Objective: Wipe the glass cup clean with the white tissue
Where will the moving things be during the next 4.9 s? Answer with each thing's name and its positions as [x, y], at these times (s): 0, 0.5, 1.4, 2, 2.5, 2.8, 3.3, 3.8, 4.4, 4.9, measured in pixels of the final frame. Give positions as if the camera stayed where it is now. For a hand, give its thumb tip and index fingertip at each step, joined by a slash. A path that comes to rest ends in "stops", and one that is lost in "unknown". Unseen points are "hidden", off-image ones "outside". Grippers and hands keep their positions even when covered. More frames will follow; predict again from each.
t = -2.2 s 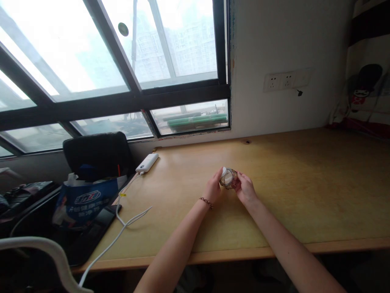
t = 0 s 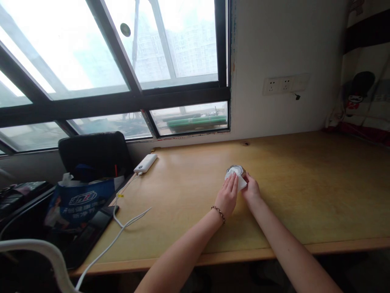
faceted glass cup: [236, 173] [230, 180] [233, 178] [227, 177] [232, 177] [235, 177] [234, 178] [235, 180] [240, 174] [233, 176]
white tissue: [238, 178] [225, 176] [228, 175] [233, 179] [234, 179] [224, 175] [225, 175] [231, 176] [235, 179] [237, 180]
left hand: [233, 190]/[239, 177] [221, 187]/[228, 171] [222, 185]/[229, 174] [231, 190]/[243, 183] [231, 190]/[241, 180] [223, 183]/[229, 175] [223, 183]/[229, 175] [222, 188]/[230, 172] [228, 191]/[238, 178] [232, 193]/[245, 182]
right hand: [245, 172]/[242, 172] [236, 174]/[237, 175] [240, 173]/[240, 172] [235, 177]/[235, 175] unknown

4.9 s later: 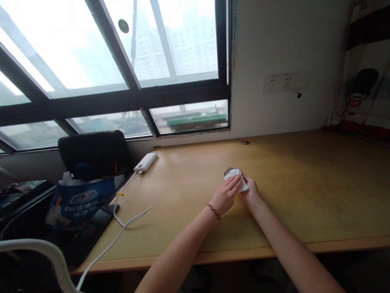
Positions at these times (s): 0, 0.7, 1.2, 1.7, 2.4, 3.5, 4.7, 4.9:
faceted glass cup: [233, 175] [227, 180] [241, 180] [235, 186] [237, 175] [228, 180] [238, 169] [235, 174]
white tissue: [237, 179] [218, 174] [227, 179] [231, 176] [226, 179] [219, 170] [237, 177] [227, 172]
left hand: [233, 191]/[245, 181] [218, 181]/[224, 174] [227, 186]/[233, 182] [225, 185]/[234, 175] [230, 185]/[233, 184] [221, 175]/[225, 173] [238, 191]/[245, 178] [228, 181]/[229, 169]
right hand: [241, 173]/[240, 174] [237, 173]/[235, 171] [246, 173]/[248, 177] unknown

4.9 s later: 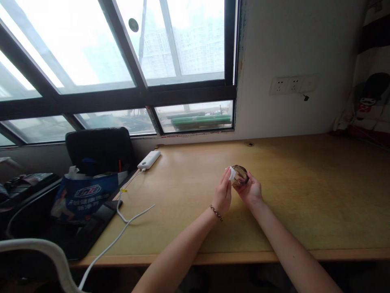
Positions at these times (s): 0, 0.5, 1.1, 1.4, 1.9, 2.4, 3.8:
faceted glass cup: [239, 176] [235, 185] [242, 176] [240, 173] [230, 175] [226, 180] [230, 174]
white tissue: [232, 173] [227, 174] [228, 178] [231, 182] [222, 178] [220, 171] [222, 179]
left hand: [232, 183]/[233, 171] [227, 177]/[232, 175] [228, 178]/[233, 178] [232, 180]/[236, 179] [221, 174]/[226, 173] [219, 172]/[224, 175] [225, 177]/[228, 176]
right hand: [247, 173]/[241, 171] [239, 175]/[240, 179] [249, 171]/[247, 172] [248, 171]/[248, 171] [236, 174]/[234, 173] [234, 176]/[229, 177] [235, 175]/[230, 174]

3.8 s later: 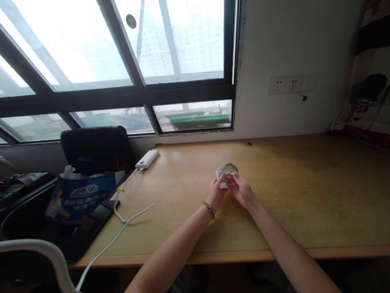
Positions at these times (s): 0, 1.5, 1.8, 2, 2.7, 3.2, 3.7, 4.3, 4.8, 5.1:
faceted glass cup: [229, 173] [234, 173] [233, 174] [232, 175] [229, 179] [234, 181] [242, 173] [232, 179] [235, 177] [236, 176]
white tissue: [221, 179] [226, 170] [236, 175] [237, 174] [222, 172] [234, 176] [236, 174] [224, 173] [229, 188] [231, 190]
left hand: [223, 176]/[227, 176] [230, 181]/[227, 169] [248, 198]/[242, 177] [249, 198]/[242, 175] [213, 171]/[226, 170] [234, 188]/[239, 177] [235, 188]/[238, 174] [219, 173]/[227, 175] [226, 176]/[232, 176] [228, 178]/[236, 180]
right hand: [234, 174]/[229, 173] [244, 171]/[239, 172] unknown

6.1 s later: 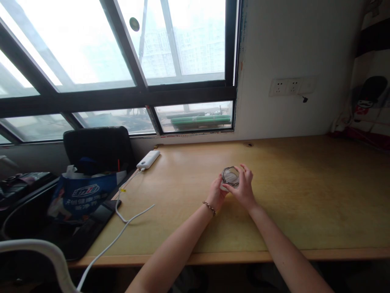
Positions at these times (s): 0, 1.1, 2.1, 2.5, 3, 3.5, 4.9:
faceted glass cup: [230, 177] [237, 176] [230, 181] [223, 185] [229, 175] [232, 177] hidden
white tissue: [224, 186] [230, 170] [225, 173] [225, 175] [218, 165] [224, 165] [242, 176]
left hand: [222, 175]/[230, 174] [229, 179]/[231, 170] [220, 176]/[226, 177] [216, 173]/[221, 177] [219, 174]/[222, 168] [224, 178]/[228, 171] [241, 192]/[248, 183]
right hand: [226, 184]/[234, 169] [230, 181]/[245, 164] [240, 172]/[238, 177] [230, 181]/[227, 185] [233, 178]/[231, 178] [239, 173]/[234, 174] unknown

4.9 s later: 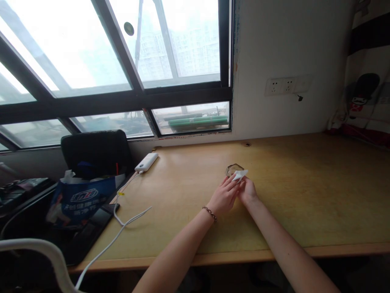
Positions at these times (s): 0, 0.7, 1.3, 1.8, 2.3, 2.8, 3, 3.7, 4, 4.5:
faceted glass cup: hidden [230, 177] [229, 178] [221, 176] [230, 173] [273, 155] [276, 155] stops
white tissue: [239, 176] [219, 164] [224, 187] [218, 184] [223, 184] [222, 181] [222, 181] [226, 181] [227, 183] [236, 179]
left hand: [238, 192]/[245, 182] [222, 177]/[224, 169] [223, 176]/[229, 179] [216, 173]/[221, 176] [219, 175]/[224, 180] [220, 178]/[219, 176] [220, 178]/[219, 176] [220, 177]/[221, 176] [223, 178]/[226, 177] [225, 181]/[224, 178]

